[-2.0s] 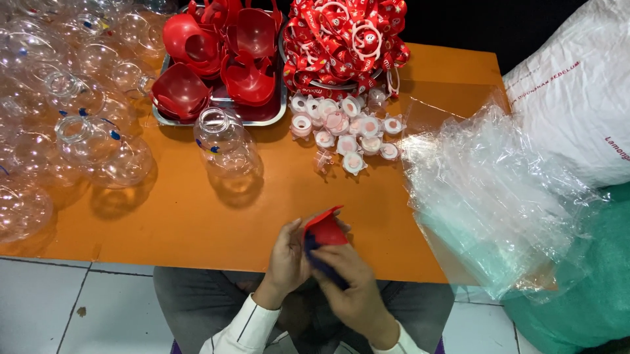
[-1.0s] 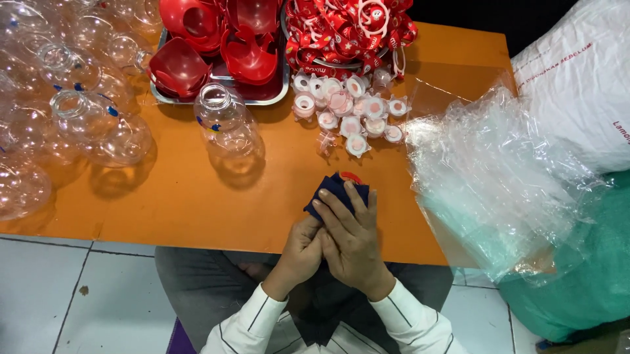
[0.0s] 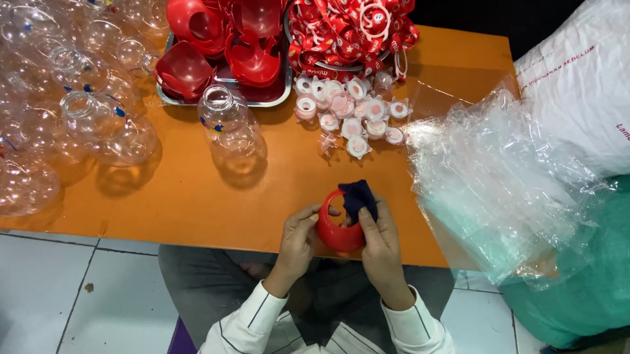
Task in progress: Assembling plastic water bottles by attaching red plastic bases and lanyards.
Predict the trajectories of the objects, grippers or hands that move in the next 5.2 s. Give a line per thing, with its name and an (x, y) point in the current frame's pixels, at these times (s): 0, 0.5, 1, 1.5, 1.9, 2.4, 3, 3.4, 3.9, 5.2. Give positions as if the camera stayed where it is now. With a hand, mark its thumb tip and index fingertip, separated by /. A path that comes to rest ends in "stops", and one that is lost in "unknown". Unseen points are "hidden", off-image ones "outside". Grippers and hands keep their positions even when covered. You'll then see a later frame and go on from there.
red plastic cape-shaped base: (338, 228) (334, 234) (324, 233) (322, 228) (314, 232) (320, 227) (321, 229) (323, 208) (330, 216) (318, 203)
navy blue cloth: (358, 200) (353, 208) (371, 198) (366, 203) (328, 205) (320, 223) (337, 194) (311, 220) (321, 251) (331, 202)
left hand: (316, 213)/(335, 210) (359, 251)/(334, 201) (300, 210)/(328, 205) (299, 206)/(331, 200) (287, 211)/(323, 214) (296, 213)/(329, 212) (296, 199)/(329, 208) (295, 199)/(329, 193) (308, 203)/(330, 194) (294, 221)/(297, 174)
right hand: (365, 213)/(359, 194) (367, 216)/(349, 202) (380, 195)/(371, 181) (374, 203)/(374, 181) (326, 221)/(313, 211) (318, 215)/(328, 211) (335, 207)/(328, 202) (314, 233)/(295, 223) (312, 254)/(313, 224) (332, 225)/(326, 194)

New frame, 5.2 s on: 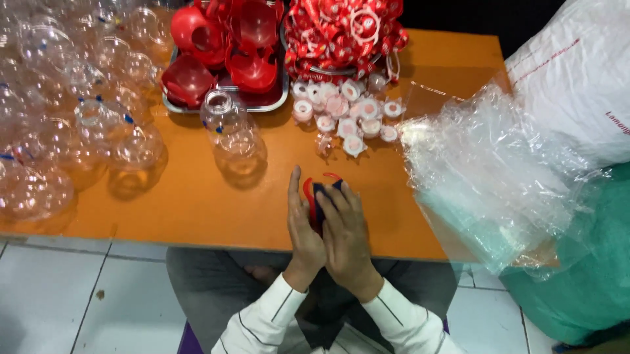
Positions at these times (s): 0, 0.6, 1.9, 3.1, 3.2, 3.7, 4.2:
red plastic cape-shaped base: (313, 200) (315, 220) (332, 203) (316, 205) (314, 205) (325, 203) (304, 207)
navy blue cloth: (325, 199) (324, 211) (303, 204) (333, 191) (326, 197) (311, 221) (344, 200)
left hand: (290, 216)/(292, 173) (294, 231)/(308, 176) (286, 216)/(315, 203) (292, 189)/(325, 191) (289, 186)/(325, 192) (294, 190)/(323, 188) (289, 186)/(293, 189)
right hand: (327, 220)/(320, 191) (320, 210)/(314, 194) (307, 235)/(307, 204) (311, 221)/(331, 183) (315, 222)/(328, 187) (310, 243)/(303, 224) (362, 177)/(353, 182)

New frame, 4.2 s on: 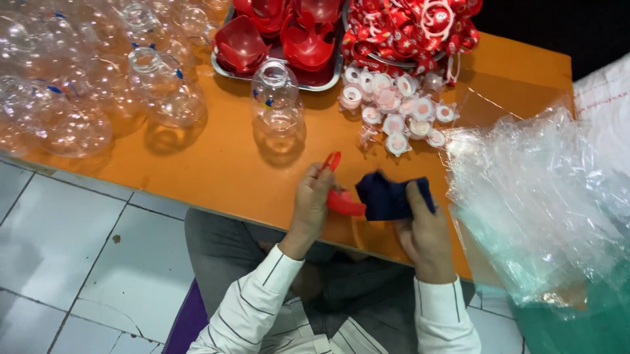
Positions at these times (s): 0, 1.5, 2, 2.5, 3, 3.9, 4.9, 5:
red plastic cape-shaped base: (340, 195) (332, 196) (341, 201) (350, 211) (359, 218) (354, 149) (308, 122) (307, 123)
navy blue cloth: (392, 198) (401, 180) stops
clear snowman-shaped bottle: (278, 102) (279, 95) (324, 152) (326, 167) (330, 180) (354, 141) (308, 114) (308, 114)
left hand: (329, 170)/(330, 174) (312, 118)/(251, 85) (316, 169)/(325, 141) (339, 198)/(332, 156) (342, 213)/(345, 187) (340, 170)/(318, 121) (319, 150)/(312, 97) (325, 151)/(307, 94)
right hand: (411, 177)/(401, 181) (356, 176)/(341, 179) (375, 170)/(358, 193) (379, 170)/(367, 204) (380, 170)/(365, 203) (323, 203)/(379, 130) (314, 151)/(323, 101) (314, 154)/(324, 105)

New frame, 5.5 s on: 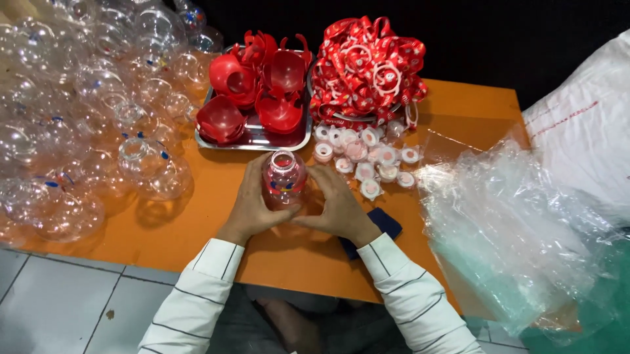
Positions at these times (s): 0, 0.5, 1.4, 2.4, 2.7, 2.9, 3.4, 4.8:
red lanyard with pink ring: (387, 82) (387, 82) (380, 72) (392, 185) (386, 223) (395, 223) (406, 223) (350, 248)
left hand: (301, 212)/(274, 154) (288, 199)/(272, 150) (244, 204)/(235, 174) (347, 163)/(354, 125) (369, 176)/(376, 185) (374, 189)/(391, 178) (371, 232)/(370, 192) (339, 244)/(339, 227)
right hand: (289, 222)/(300, 169) (318, 176)/(317, 163) (385, 80)/(388, 82) (434, 104)/(406, 99) (416, 178)/(397, 176) (435, 185)/(423, 201) (472, 201)/(458, 214) (361, 253)/(363, 234)

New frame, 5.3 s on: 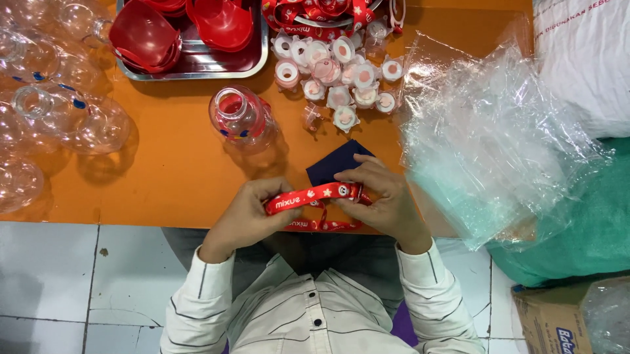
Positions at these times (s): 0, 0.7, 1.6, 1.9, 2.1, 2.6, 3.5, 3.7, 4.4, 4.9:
red lanyard with pink ring: (315, 201) (343, 189) (305, 222) (290, 227) (282, 221) (261, 202) (248, 168) (257, 169) (268, 179) (266, 177)
left hand: (300, 212)/(296, 205) (226, 219)/(241, 179) (289, 211)/(289, 218) (261, 207)/(272, 212) (245, 202)/(266, 203) (230, 169)/(236, 172) (197, 108)/(208, 112) (201, 103)/(207, 118) (217, 115)/(220, 124) (225, 115)/(229, 122)
right hand: (333, 201)/(335, 179) (431, 167)/(447, 147) (303, 233)/(291, 132) (307, 216)/(299, 211) (305, 192)/(296, 193) (264, 163)/(267, 170) (250, 91)/(259, 105) (259, 85)/(268, 101) (281, 114)/(284, 124) (284, 101)/(281, 110)

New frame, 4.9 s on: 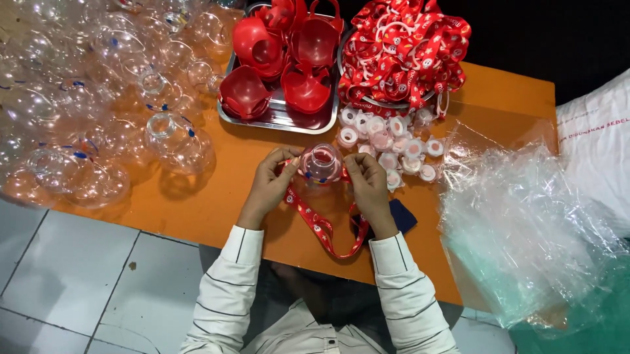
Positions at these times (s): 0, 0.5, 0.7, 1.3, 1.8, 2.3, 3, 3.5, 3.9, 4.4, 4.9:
red plastic cape-shaped base: (321, 165) (321, 165) (321, 165) (321, 165) (321, 165) (321, 165) (329, 179) (333, 182) (332, 185) (337, 190) (337, 187)
clear snowman-shaped bottle: (321, 167) (321, 167) (321, 167) (321, 167) (321, 167) (321, 167) (328, 181) (331, 181) (330, 185) (338, 190) (337, 189)
red lanyard with pink ring: (322, 216) (323, 217) (322, 216) (324, 210) (332, 199) (331, 205) (307, 205) (309, 211) (309, 219) (319, 221) (319, 221)
left hand: (300, 159)/(299, 165) (296, 167)/(294, 175) (293, 172)/(290, 178) (278, 195)/(286, 180) (262, 172)/(262, 159) (269, 183)/(267, 164) (300, 189)/(306, 169) (302, 188)/(305, 169) (297, 174)/(297, 147) (313, 191)/(309, 162) (345, 205)/(325, 164)
right hand: (350, 156)/(345, 162) (354, 173)/(353, 169) (360, 171)/(359, 168) (382, 198)/(379, 179) (404, 197)/(392, 200) (384, 203)/(389, 192) (314, 217)/(339, 160) (305, 209)/(328, 159) (306, 210)/(325, 167) (308, 221)/(348, 157) (386, 192)/(392, 173)

